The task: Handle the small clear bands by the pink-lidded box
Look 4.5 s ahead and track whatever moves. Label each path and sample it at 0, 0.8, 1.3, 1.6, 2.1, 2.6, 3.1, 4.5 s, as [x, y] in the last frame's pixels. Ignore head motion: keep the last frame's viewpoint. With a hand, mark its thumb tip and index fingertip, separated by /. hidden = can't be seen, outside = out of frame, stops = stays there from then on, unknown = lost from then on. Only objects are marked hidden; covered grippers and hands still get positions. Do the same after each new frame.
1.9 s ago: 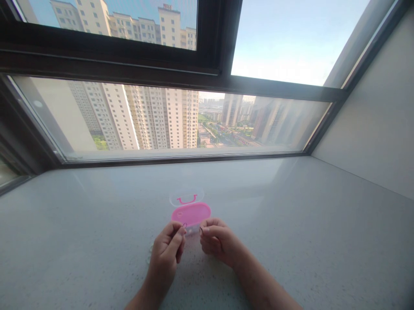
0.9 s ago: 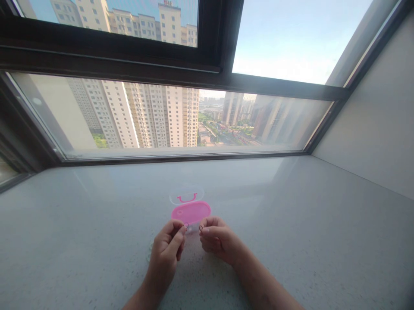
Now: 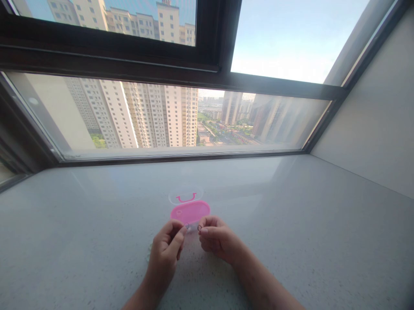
right hand: [202, 231]/[203, 233] [201, 233]/[203, 234] [203, 232]/[204, 235] [203, 232]/[203, 234] [203, 229]/[206, 237] [204, 228]/[209, 238] [203, 227]/[211, 238] [203, 232]/[204, 237]

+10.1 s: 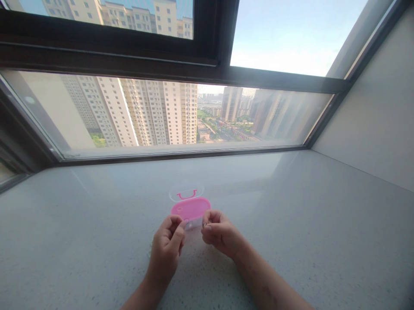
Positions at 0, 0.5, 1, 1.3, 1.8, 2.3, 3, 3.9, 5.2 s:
small dark ring-shaped band: [184, 220] [181, 218] [181, 219] [182, 219] [182, 221] [176, 223] [168, 220] [155, 224] [187, 225]
small dark ring-shaped band: [204, 224] [202, 227] [200, 230] [198, 231] [195, 232] [197, 235] [194, 235] [192, 236] [192, 226]
left hand: [185, 221]/[184, 227] [181, 220]/[181, 224] [181, 221]/[182, 224] [182, 220]/[182, 225] [183, 222]/[183, 227] [177, 226]/[177, 230] [169, 221]/[170, 225] [156, 222]/[156, 226] [186, 227]/[184, 231]
right hand: [205, 229]/[208, 227] [205, 231]/[206, 229] [201, 235]/[203, 233] [198, 241]/[200, 236] [195, 241]/[196, 237] [196, 244]/[198, 239] [192, 239]/[199, 239] [190, 238]/[199, 240] [194, 229]/[200, 230]

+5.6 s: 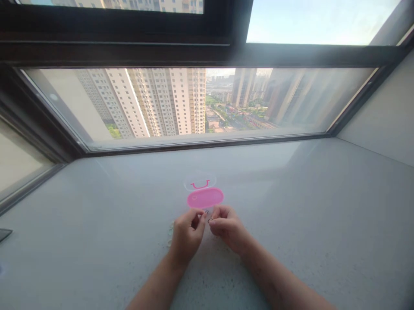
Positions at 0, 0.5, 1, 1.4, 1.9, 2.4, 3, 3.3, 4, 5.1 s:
left hand: [204, 217]/[204, 220] [205, 218]/[206, 218] [201, 213]/[202, 216] [206, 219]/[205, 221] [205, 217]/[205, 223] [208, 219]/[207, 224] [218, 233]/[214, 241] [198, 236]/[200, 253] unknown
right hand: [209, 224]/[217, 223] [210, 221]/[217, 221] [209, 217]/[217, 219] [209, 217]/[215, 217] [206, 220]/[212, 220] [208, 224]/[215, 224] [208, 234]/[207, 227] [182, 268]/[190, 266] [182, 269]/[190, 270] [217, 217]/[216, 222]

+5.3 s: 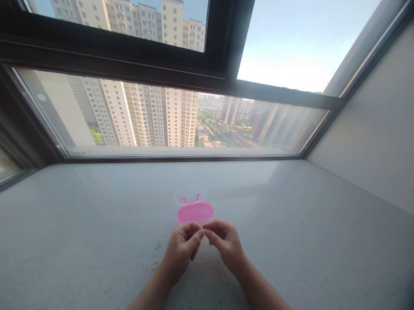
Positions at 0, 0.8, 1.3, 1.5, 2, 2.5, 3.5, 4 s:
small dark ring-shaped band: [203, 229] [204, 232] [206, 231] [205, 232] [207, 205] [204, 206] stops
small dark ring-shaped band: [204, 229] [206, 232] [208, 231] [207, 232] [208, 205] stops
left hand: [204, 230]/[203, 236] [205, 230]/[203, 238] [207, 231]/[205, 238] [206, 230]/[204, 236] [210, 243]/[208, 251] [211, 246]/[209, 253] [159, 246]/[163, 241] [160, 233]/[160, 236]
right hand: [206, 233]/[203, 232] [206, 231]/[207, 236] [207, 233]/[205, 237] [208, 232]/[208, 236] [209, 204]/[209, 207] [211, 202]/[209, 204] [189, 260]/[185, 259] [159, 264]/[158, 259]

